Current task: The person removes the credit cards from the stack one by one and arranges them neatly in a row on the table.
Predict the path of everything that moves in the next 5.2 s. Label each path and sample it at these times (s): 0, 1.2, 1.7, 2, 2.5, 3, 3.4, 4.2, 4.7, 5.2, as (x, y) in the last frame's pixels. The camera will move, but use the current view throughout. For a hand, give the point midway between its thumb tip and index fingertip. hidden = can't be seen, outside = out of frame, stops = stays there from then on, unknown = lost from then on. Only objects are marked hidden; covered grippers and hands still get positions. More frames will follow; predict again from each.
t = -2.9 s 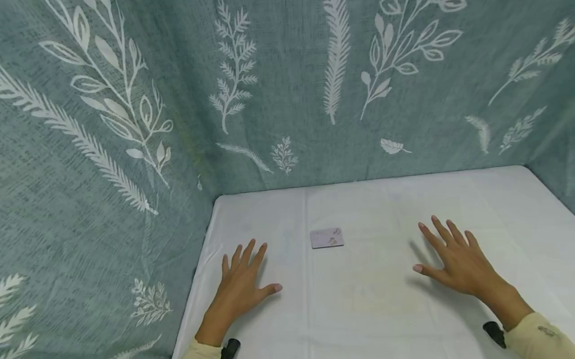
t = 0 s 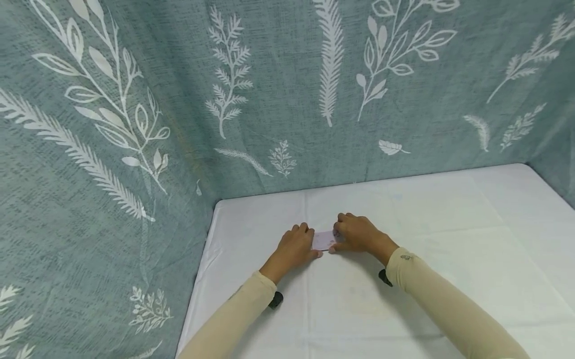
pale pink floral card: (325, 240) (324, 241) (325, 241) (324, 241) (324, 241) (324, 241) (323, 244) (323, 250) (325, 254) (326, 259)
left hand: (305, 241) (304, 242) (305, 241) (306, 241) (306, 243) (306, 241) (306, 243) (305, 250) (306, 254) (306, 259)
right hand: (322, 240) (318, 240) (319, 240) (319, 240) (319, 240) (318, 239) (318, 242) (317, 250) (320, 253) (321, 257)

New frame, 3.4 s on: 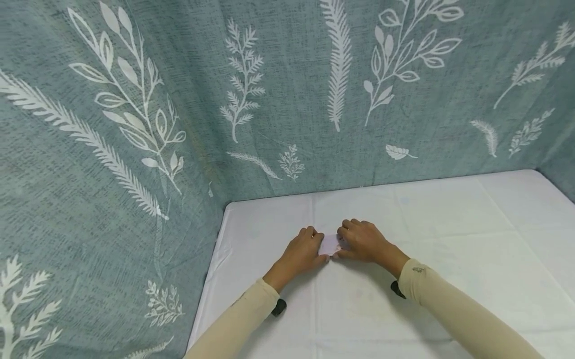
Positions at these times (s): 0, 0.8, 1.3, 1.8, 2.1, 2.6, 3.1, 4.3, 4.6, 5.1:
pale pink floral card: (331, 245) (331, 251) (332, 256) (334, 260) (334, 265) (333, 267) (330, 274) (321, 282) (319, 283) (314, 284)
left hand: (313, 245) (312, 251) (313, 255) (313, 260) (313, 263) (312, 268) (308, 273) (299, 282) (299, 282) (294, 284)
right hand: (326, 244) (325, 252) (327, 255) (329, 259) (329, 263) (327, 267) (324, 272) (316, 280) (315, 281) (311, 282)

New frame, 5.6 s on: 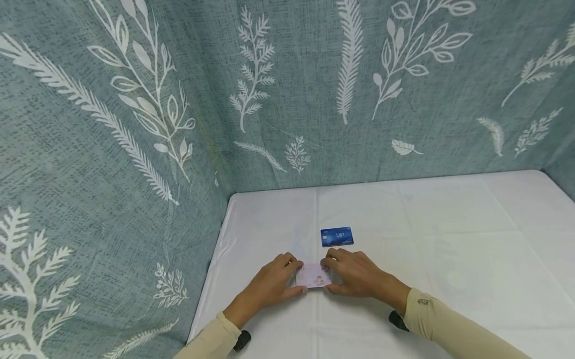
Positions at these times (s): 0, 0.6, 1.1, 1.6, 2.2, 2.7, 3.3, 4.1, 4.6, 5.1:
pale pink floral card: (313, 275) (309, 275) (307, 276) (302, 276) (300, 276) stops
left hand: (293, 274) (290, 273) (287, 274) (284, 274) (281, 275) stops
right hand: (311, 273) (307, 272) (305, 274) (302, 274) (299, 275) stops

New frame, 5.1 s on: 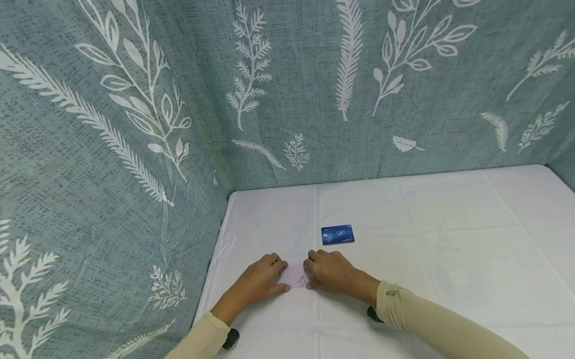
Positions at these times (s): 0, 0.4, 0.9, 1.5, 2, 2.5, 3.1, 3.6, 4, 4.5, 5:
left hand: (277, 274) (277, 274) (277, 274) (278, 274) (278, 274) (277, 274) (278, 274) (278, 274) (279, 274) (284, 268) (286, 257)
right hand: (295, 273) (295, 272) (295, 272) (296, 272) (295, 272) (295, 272) (294, 272) (295, 273) (295, 273) (305, 260) (315, 253)

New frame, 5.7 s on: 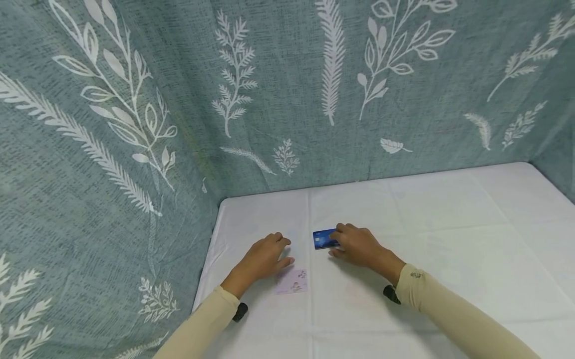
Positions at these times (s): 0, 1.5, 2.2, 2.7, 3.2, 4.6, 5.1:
left hand: (280, 250) (303, 237) (308, 239) stops

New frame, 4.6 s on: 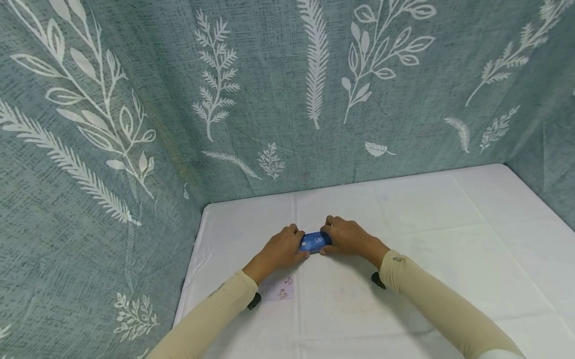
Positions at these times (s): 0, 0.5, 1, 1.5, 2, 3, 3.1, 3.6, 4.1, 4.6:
blue VIP card: (315, 242) (315, 245) (313, 246) (312, 249) (312, 250) (312, 255) (312, 255) (314, 256) (314, 259) (315, 261)
left hand: (295, 242) (294, 245) (293, 247) (291, 249) (291, 251) (291, 255) (291, 254) (293, 256) stops
right hand: (309, 241) (308, 243) (307, 244) (306, 246) (305, 247) (305, 251) (305, 251) (307, 253) stops

